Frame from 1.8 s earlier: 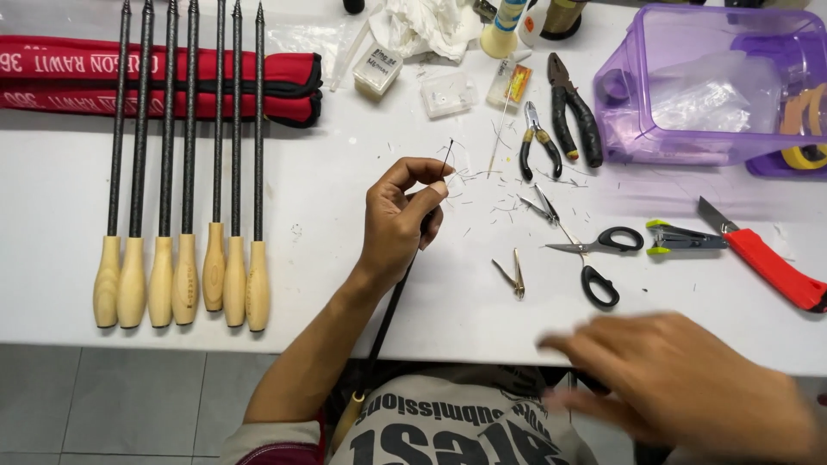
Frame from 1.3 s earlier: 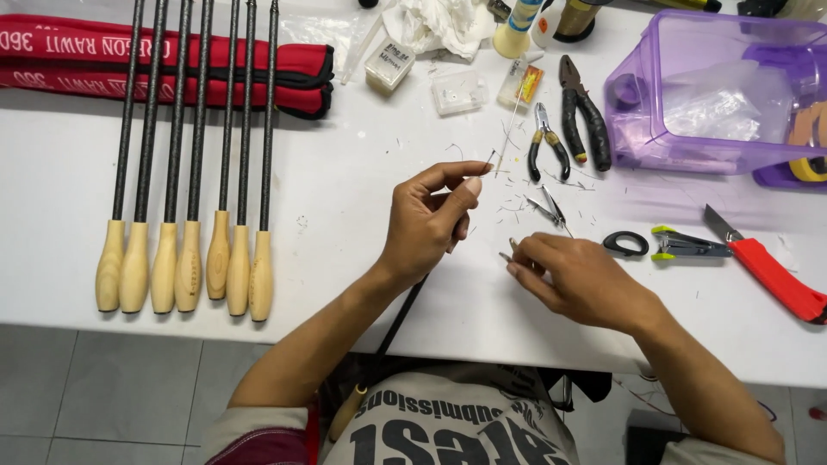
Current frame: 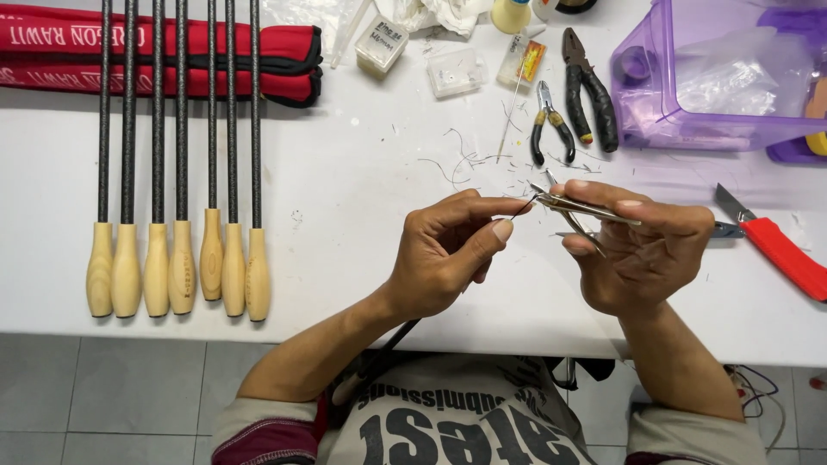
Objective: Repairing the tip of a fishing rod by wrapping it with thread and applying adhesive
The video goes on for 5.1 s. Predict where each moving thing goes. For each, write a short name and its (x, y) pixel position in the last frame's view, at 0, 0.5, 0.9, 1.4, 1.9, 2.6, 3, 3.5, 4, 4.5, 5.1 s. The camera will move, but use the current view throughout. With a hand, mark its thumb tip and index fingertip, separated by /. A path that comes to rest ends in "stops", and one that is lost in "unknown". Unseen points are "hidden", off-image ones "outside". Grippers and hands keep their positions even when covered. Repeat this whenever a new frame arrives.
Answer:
black fishing rod with wooden handle: (419, 318) (419, 318) (420, 314) (416, 305) (414, 299) (408, 313) (409, 315) (412, 314) (412, 315) (417, 310) (419, 319)
small metal nail clipper: (572, 212) (571, 214) (569, 207) (506, 249) (502, 242) stops
left hand: (504, 228)/(523, 206) (505, 229)/(523, 207) (500, 220)/(520, 200) (485, 208)/(502, 186) (476, 195)/(495, 178) (475, 201)/(497, 181) (475, 201)/(496, 176) (473, 201)/(495, 172) (482, 205)/(496, 188) (483, 204)/(493, 198) (492, 214)/(509, 203)
right hand: (574, 246)/(632, 215) (576, 246)/(627, 219) (574, 228)/(616, 204) (495, 237)/(506, 234) (439, 305)/(461, 303) (401, 321)/(418, 338) (400, 322)/(419, 334) (513, 292)/(502, 280) (775, 245)/(799, 231) (599, 263)/(591, 242) (760, 224)/(787, 208)

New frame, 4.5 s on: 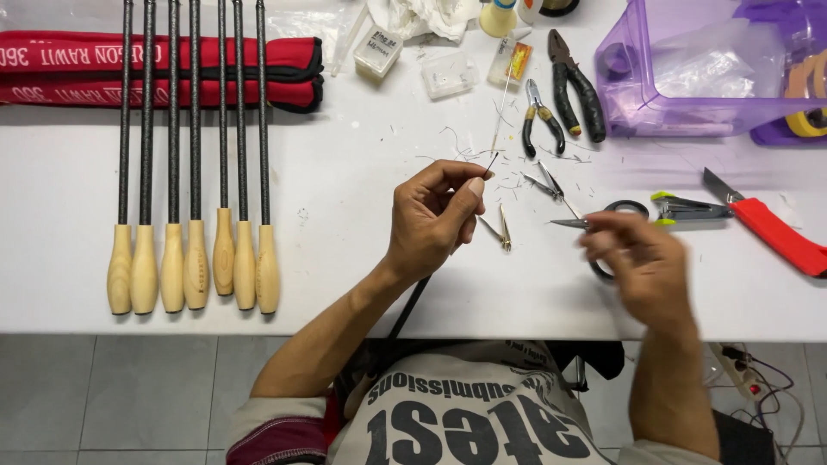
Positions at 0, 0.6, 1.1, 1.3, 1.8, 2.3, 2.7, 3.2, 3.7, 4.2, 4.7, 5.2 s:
red utility knife: (770, 229) (770, 229) (773, 214) (689, 195) (541, 178) (542, 170) (539, 167) (538, 165) (530, 171) (537, 170) stops
left hand: (478, 183)/(488, 179) (485, 188)/(501, 177) (490, 173)/(505, 165) (491, 169)/(506, 158) (479, 175)/(498, 160) (477, 176)/(487, 185) (476, 169)/(485, 177) (478, 170)/(486, 180) (476, 173)/(479, 191) (477, 173)/(490, 168) (478, 173)/(489, 176) (477, 174)/(488, 182)
right hand: (593, 240)/(585, 222) (747, 198)/(771, 181) (753, 218)/(781, 191) (678, 219)/(673, 178) (519, 204)/(544, 169) (516, 192)/(547, 158) stops

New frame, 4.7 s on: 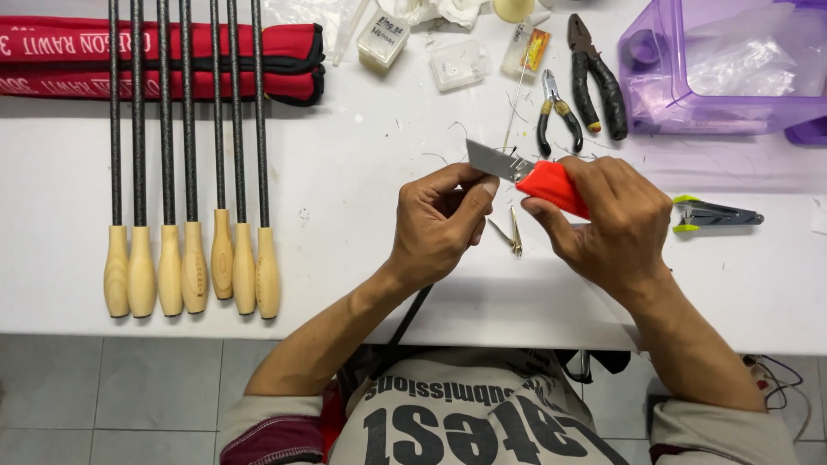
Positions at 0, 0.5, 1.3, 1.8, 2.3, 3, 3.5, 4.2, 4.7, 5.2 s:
black fishing rod with wooden handle: (425, 292) (428, 295) (429, 295) (425, 296) (420, 300) (420, 297) (418, 297) (429, 300) (472, 290) (558, 276)
red utility knife: (558, 187) (559, 194) (557, 195) (612, 177) (563, 152) (729, 265) (738, 270) (748, 278) stops
left hand: (491, 187)/(503, 189) (490, 188)/(502, 196) (488, 190)/(494, 210) (494, 189)/(511, 164) (488, 190)/(506, 177) (478, 192)/(479, 192) (477, 183)/(482, 134) (497, 206)/(507, 200) (530, 226)/(529, 198) (480, 315)/(494, 318)
right hand: (524, 204)/(560, 172) (526, 203)/(564, 172) (525, 207)/(563, 174) (603, 189)/(597, 169) (527, 162)/(527, 133) (701, 267)/(716, 232) (708, 248)/(732, 226) (402, 312)/(411, 347) (493, 257)/(476, 289) (637, 249)/(596, 212)

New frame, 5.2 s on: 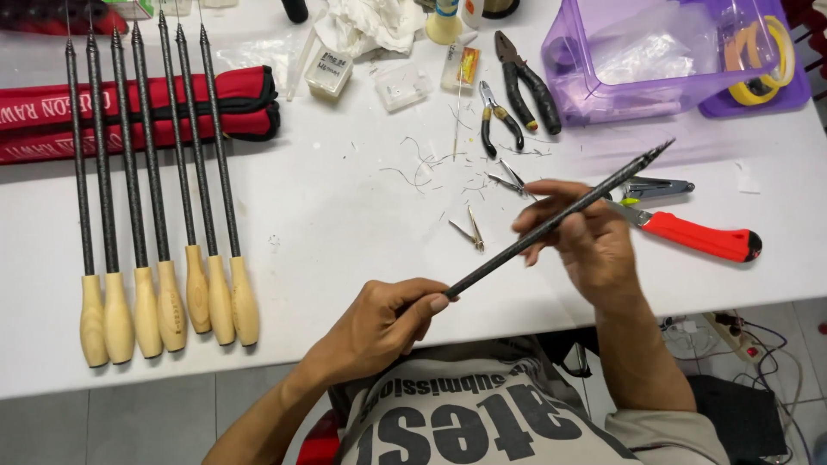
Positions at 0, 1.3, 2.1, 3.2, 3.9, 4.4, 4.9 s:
black fishing rod with wooden handle: (507, 254) (386, 322) (398, 317) (490, 235) outside (33, 187) (30, 179)
left hand: (441, 301)/(457, 303) (331, 354)/(347, 345) (334, 349)/(352, 342) (431, 307)/(438, 301) (13, 235)/(16, 234) (59, 230)/(39, 224) (56, 233)/(19, 227)
right hand: (568, 218)/(532, 193) (546, 275)/(541, 238) (563, 264)/(545, 235) (567, 220)/(518, 226) (566, 225)/(528, 238) (557, 227)/(523, 239) (558, 226)/(521, 240)

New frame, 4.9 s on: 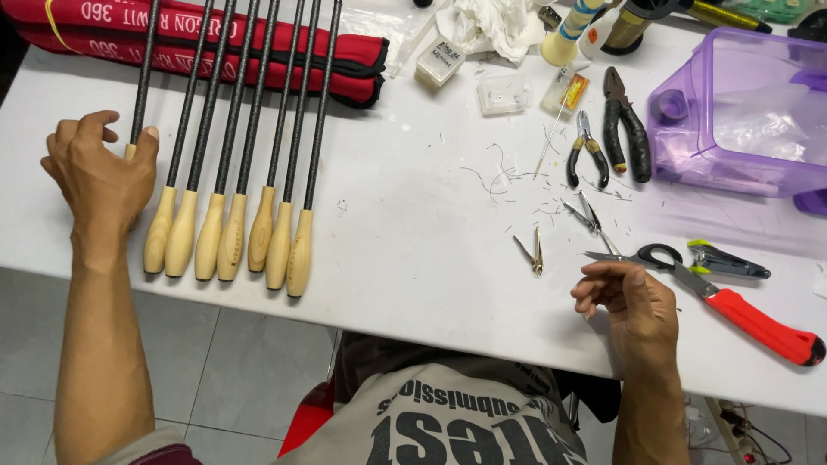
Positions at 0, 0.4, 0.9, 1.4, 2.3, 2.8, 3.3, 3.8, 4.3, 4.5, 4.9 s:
black fishing rod with wooden handle: (318, 142) (318, 142) (318, 142) (318, 142) (351, 154) (443, 266) (464, 306) (471, 288) (464, 284) stops
small metal nail clipper: (532, 253) (532, 253) (532, 253) (532, 253) (532, 253) (532, 253) (532, 253) (532, 253) (532, 253) (534, 247) (583, 194)
left hand: (149, 135)/(119, 119) (197, 102)/(189, 95) (341, 88)/(322, 88) (344, 86)/(310, 70) (377, 96)/(367, 89) (483, 236)/(481, 217) (509, 270)/(508, 243) (549, 174)/(554, 174) (539, 181)/(543, 178) (534, 185)/(538, 184) (534, 190)/(541, 185)
right hand: (637, 269)/(587, 272) (625, 284)/(599, 275) unknown

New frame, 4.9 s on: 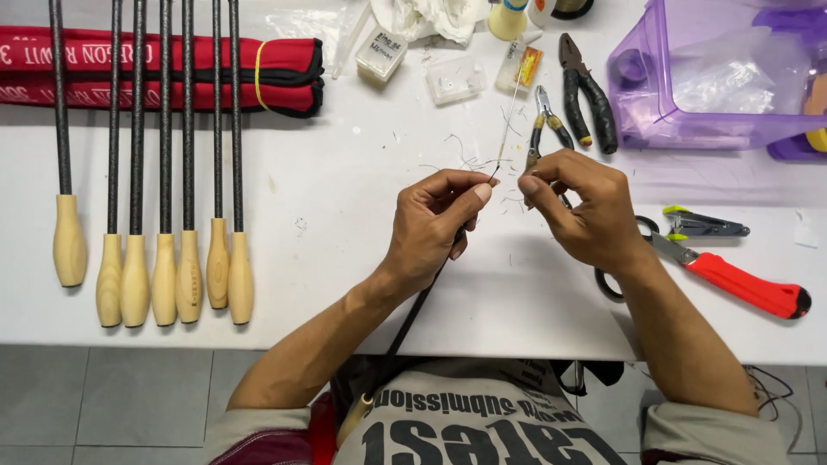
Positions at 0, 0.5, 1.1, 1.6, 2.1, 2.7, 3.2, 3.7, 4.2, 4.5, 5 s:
black fishing rod with wooden handle: (423, 297) (423, 299) (423, 299) (424, 297) (419, 293) (422, 302) (425, 314) (424, 320) stops
small metal nail clipper: (543, 183) (550, 191) (544, 192) (542, 190) (533, 205) (516, 232) hidden hidden hidden hidden hidden
left hand: (487, 191)/(494, 183) (494, 203)/(500, 193) (495, 205)/(503, 194) (495, 203)/(501, 192) (482, 188)/(492, 178) (464, 174)/(494, 175) (454, 164)/(491, 177) stops
right hand: (518, 183)/(524, 185) (539, 213)/(579, 184) (536, 216)/(576, 191) (535, 206)/(569, 185) (515, 208)/(524, 182) (520, 189)/(521, 186) (496, 234)/(486, 208) (486, 242)/(476, 229) (477, 255)/(475, 247) (481, 250)/(473, 240) (501, 242)/(471, 233)

